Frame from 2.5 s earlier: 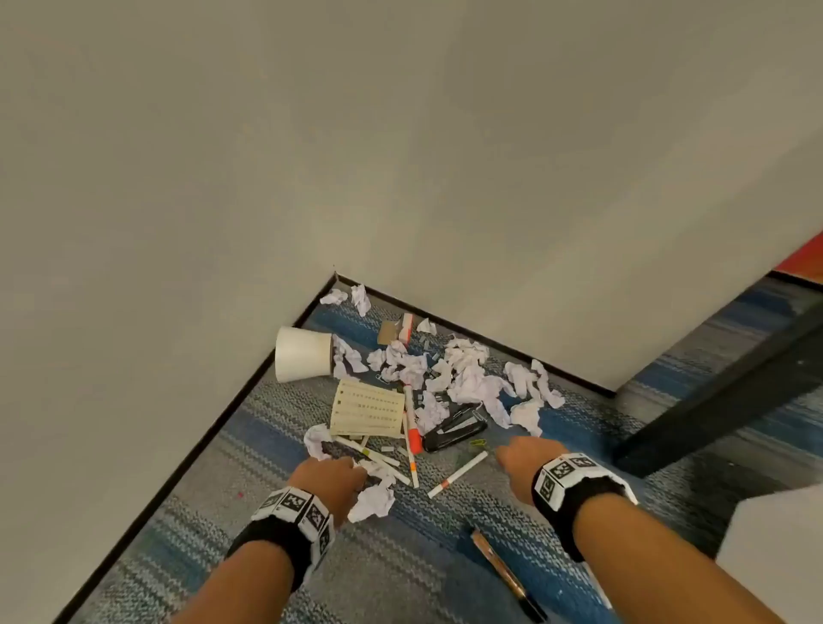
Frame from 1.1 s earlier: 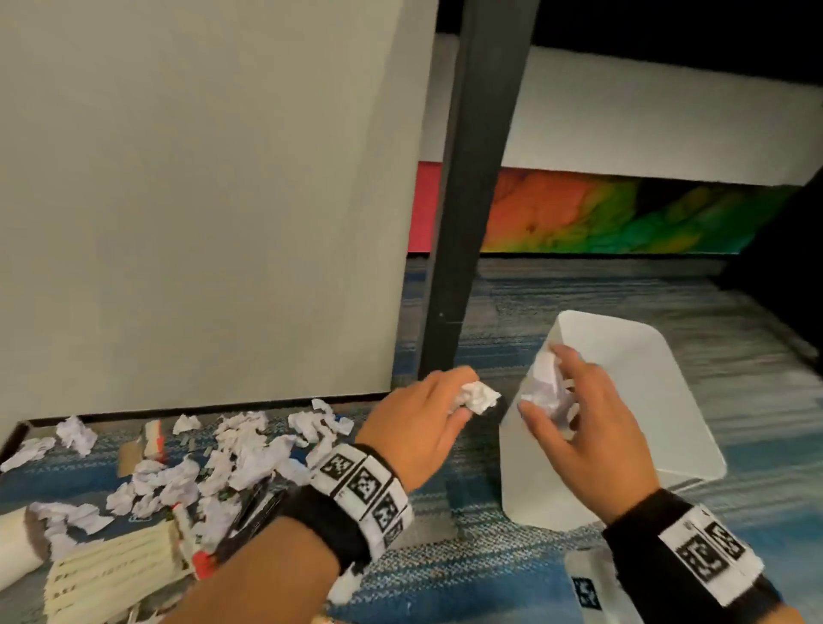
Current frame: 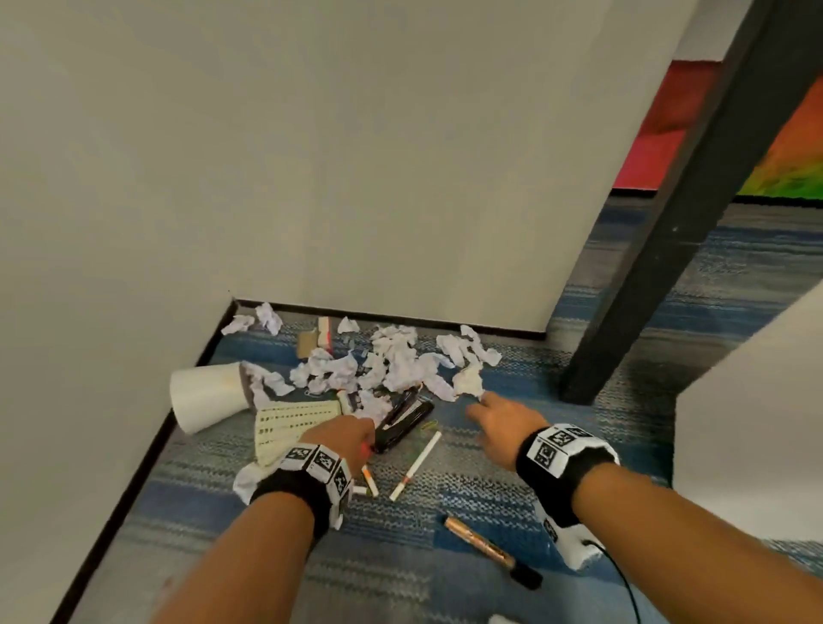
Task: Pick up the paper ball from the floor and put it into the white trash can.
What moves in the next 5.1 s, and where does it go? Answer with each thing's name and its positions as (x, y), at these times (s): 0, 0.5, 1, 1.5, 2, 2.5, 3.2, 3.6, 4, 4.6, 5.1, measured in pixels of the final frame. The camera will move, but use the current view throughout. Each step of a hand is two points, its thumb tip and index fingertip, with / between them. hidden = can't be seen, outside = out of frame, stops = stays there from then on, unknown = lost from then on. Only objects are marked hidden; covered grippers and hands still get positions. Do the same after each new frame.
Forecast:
crumpled paper ball: hidden (335, 512) (409, 426) outside hidden hidden hidden hidden hidden hidden hidden
crumpled paper ball: (468, 380) (465, 408) (518, 403) outside hidden hidden hidden hidden hidden hidden hidden
crumpled paper ball: (248, 481) (248, 481) (248, 481) hidden hidden hidden (257, 489) (264, 501) (304, 469) (376, 421) outside
crumpled paper ball: (373, 407) (373, 407) (373, 407) (373, 407) (373, 407) (373, 407) (370, 429) (369, 442) (387, 418) (401, 423) outside
left hand: (363, 448)/(372, 441) (320, 511)/(342, 478) (414, 427)/(419, 409) outside (782, 380)/(782, 378) (347, 456)/(349, 453) (248, 522)/(252, 467) (272, 510)/(258, 503) (310, 482)/(309, 465) (384, 425)/(374, 411) outside
right hand: (483, 431)/(469, 411) (475, 414)/(456, 385) (507, 410)/(500, 389) outside outside (451, 447)/(437, 434) (352, 434)/(347, 410) (368, 439)/(366, 434) (403, 454)/(389, 438) (408, 424)/(390, 410) outside

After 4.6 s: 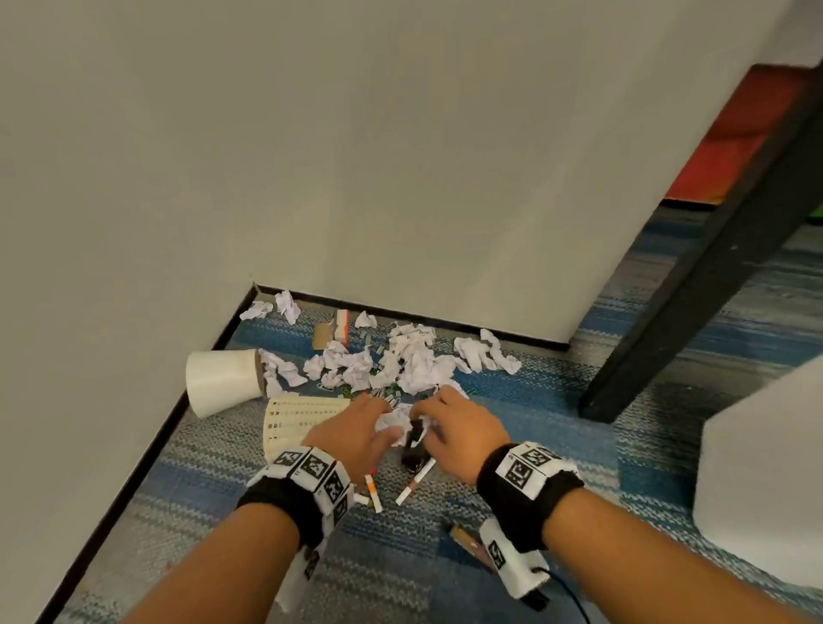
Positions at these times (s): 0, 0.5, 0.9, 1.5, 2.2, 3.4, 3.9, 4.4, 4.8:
crumpled paper ball: (392, 421) outside hidden hidden hidden hidden hidden hidden hidden
crumpled paper ball: (418, 425) outside hidden hidden hidden hidden hidden hidden hidden
crumpled paper ball: (456, 391) (456, 391) (456, 391) (456, 391) (479, 428) hidden hidden hidden hidden
crumpled paper ball: (420, 372) (420, 372) (420, 372) (420, 372) (420, 372) (420, 372) (420, 372) (412, 406) (425, 410)
left hand: (400, 425)/(390, 409) outside outside (403, 431)/(403, 432) (399, 438)/(413, 405) outside (521, 442)/(518, 441) (400, 430)/(406, 399) (412, 425)/(422, 400)
right hand: (425, 427)/(407, 410) outside outside (504, 432)/(489, 414) (485, 440)/(470, 423) outside (606, 492)/(592, 473) (439, 411)/(422, 385) (460, 406)/(447, 402)

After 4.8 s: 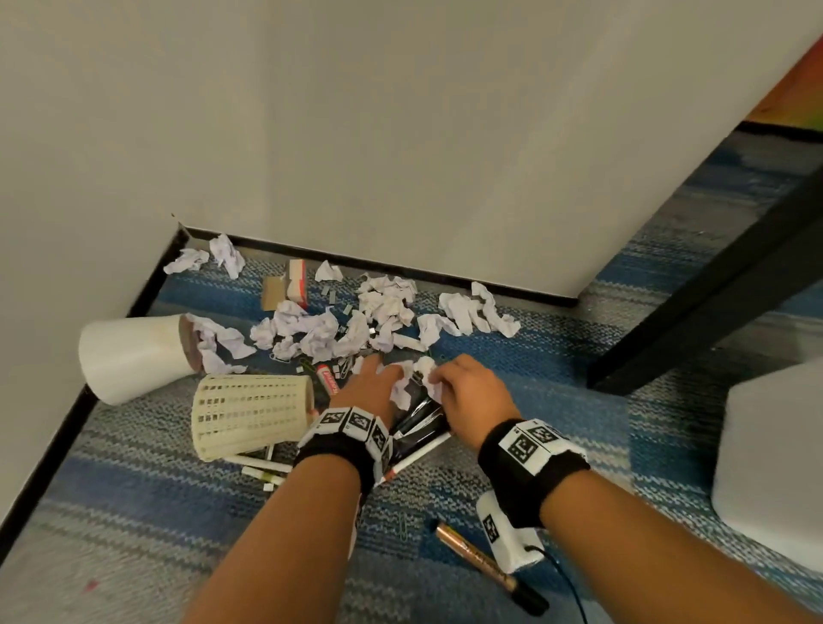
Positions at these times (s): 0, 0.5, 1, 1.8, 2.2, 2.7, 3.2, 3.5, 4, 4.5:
crumpled paper ball: (403, 383) (401, 386) (530, 362) hidden hidden hidden hidden hidden hidden hidden
crumpled paper ball: (427, 373) (435, 359) (637, 378) hidden hidden hidden hidden hidden hidden hidden
crumpled paper ball: (435, 327) (435, 327) (435, 327) (435, 327) (435, 327) (435, 327) (451, 356) (470, 382) outside hidden
crumpled paper ball: hidden hidden hidden hidden hidden (388, 338) (402, 358) (411, 370) outside hidden
left hand: (387, 404)/(399, 371) (384, 383)/(391, 352) (550, 393)/(534, 332) outside (724, 427)/(726, 415) (376, 378)/(377, 373) (389, 381)/(402, 339) (413, 368)/(412, 359) outside outside
right hand: (446, 382)/(429, 376) (446, 408)/(436, 372) (630, 400)/(646, 336) outside outside (449, 373)/(434, 341) (462, 377)/(447, 329) (469, 394)/(466, 348) outside outside

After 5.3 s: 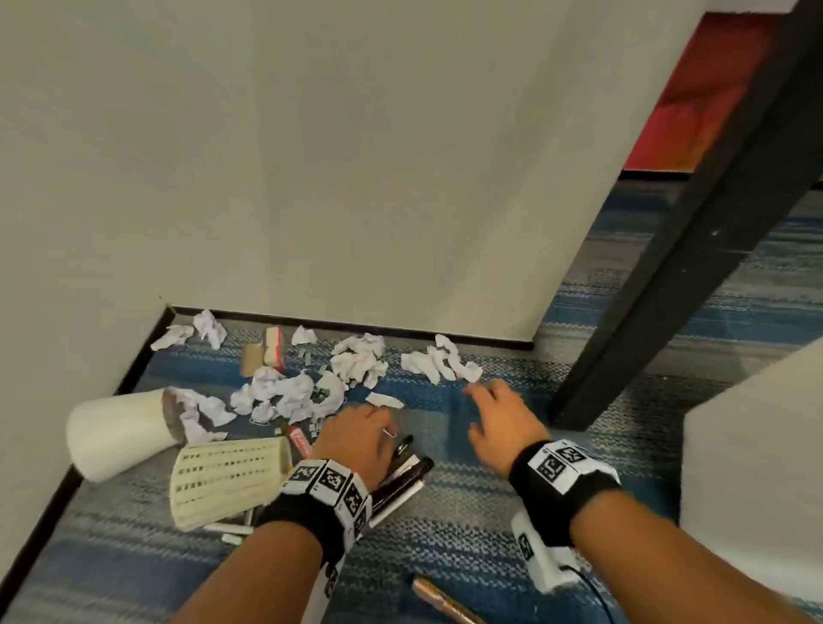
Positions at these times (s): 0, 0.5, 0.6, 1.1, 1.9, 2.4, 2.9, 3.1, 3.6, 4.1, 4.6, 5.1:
crumpled paper ball: (458, 360) (451, 366) (444, 372) (445, 372) outside hidden hidden hidden hidden hidden hidden hidden
small paper scrap: (385, 400) (385, 400) (389, 418) (383, 407) outside hidden hidden hidden hidden hidden hidden hidden
crumpled paper ball: (423, 365) (423, 365) (423, 365) (423, 365) (423, 365) (423, 365) (423, 365) (423, 365) (404, 362) (418, 389) (776, 476) outside
crumpled paper ball: (329, 392) (329, 392) (329, 392) (329, 392) (329, 392) (329, 392) (329, 392) (329, 392) (329, 392) (337, 396) (603, 414) outside
left hand: (391, 432)/(393, 424) (377, 423)/(397, 387) (376, 426)/(391, 400) (383, 408)/(381, 394) outside outside (576, 462)/(581, 458) (405, 463)/(406, 447) (324, 436)/(335, 420) (354, 417)/(347, 419) (633, 453)/(649, 412) outside
right hand: (472, 423)/(465, 387) (452, 380)/(458, 366) (443, 375)/(441, 363) (440, 394)/(447, 387) outside outside outside (625, 491)/(599, 461) (420, 400)/(399, 368) (431, 397)/(411, 383) (760, 490)/(766, 437) outside

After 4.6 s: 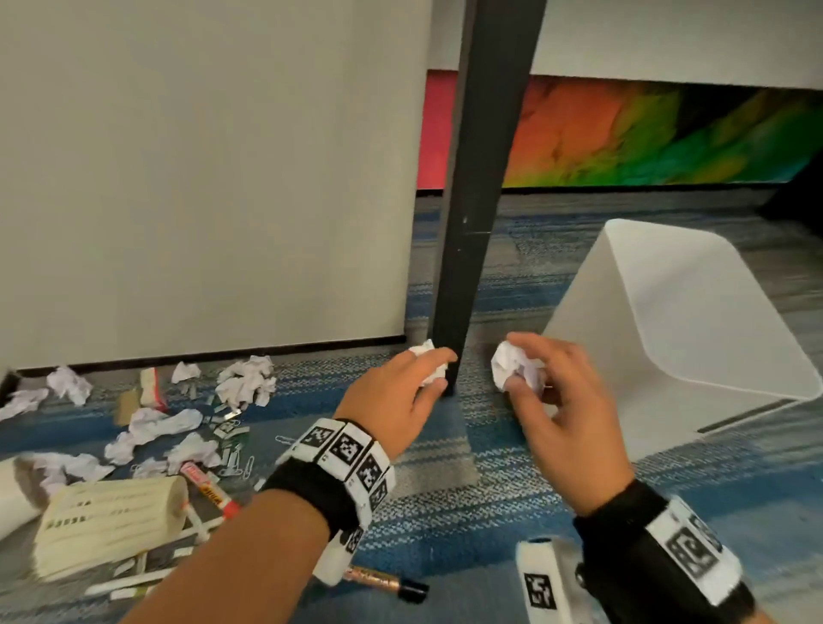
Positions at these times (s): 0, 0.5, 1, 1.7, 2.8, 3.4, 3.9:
crumpled paper ball: (514, 367) (760, 326) hidden hidden hidden hidden hidden
crumpled paper ball: (428, 362) (717, 296) hidden hidden hidden hidden hidden
crumpled paper ball: (150, 468) (150, 468) (150, 468) hidden (299, 377) (709, 316) hidden
crumpled paper ball: (193, 450) (193, 450) (193, 450) (193, 450) (362, 362) (745, 319) hidden
left hand: (446, 381)/(457, 353) (730, 357)/(747, 316) (455, 381)/(458, 384) (142, 442)/(143, 435) (309, 371)/(316, 369) (722, 329)/(741, 289) (521, 329)/(521, 329)
right hand: (510, 378)/(501, 342) (781, 319)/outside (510, 367)/(494, 355) (221, 449)/(197, 434) (356, 371)/(345, 351) (758, 320)/(796, 266) (572, 335)/(554, 323)

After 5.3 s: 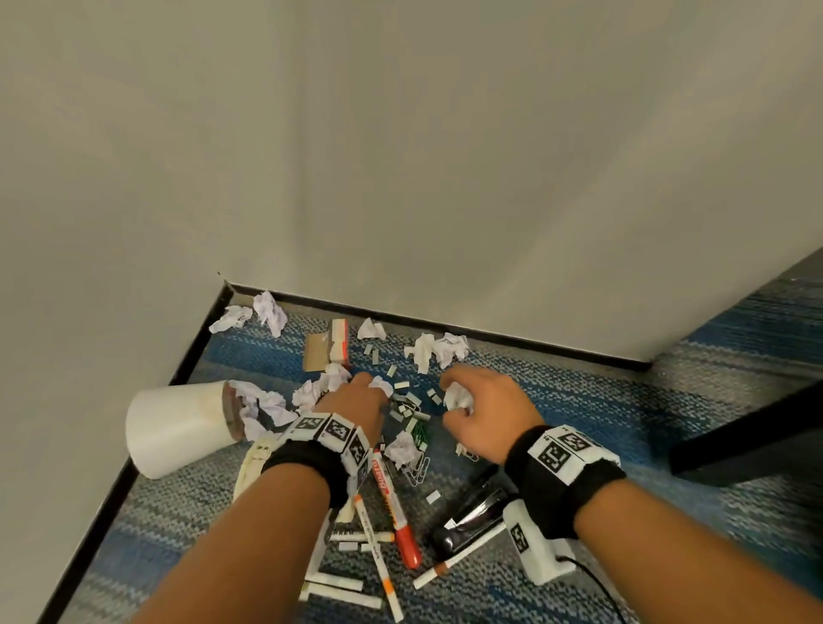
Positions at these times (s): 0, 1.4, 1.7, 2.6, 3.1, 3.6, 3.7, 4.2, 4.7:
crumpled paper ball: (403, 449) (403, 449) (403, 449) (424, 453) (437, 455) outside outside hidden hidden
small paper scrap: hidden (528, 511) (528, 511) (457, 444) (519, 471) hidden hidden hidden hidden

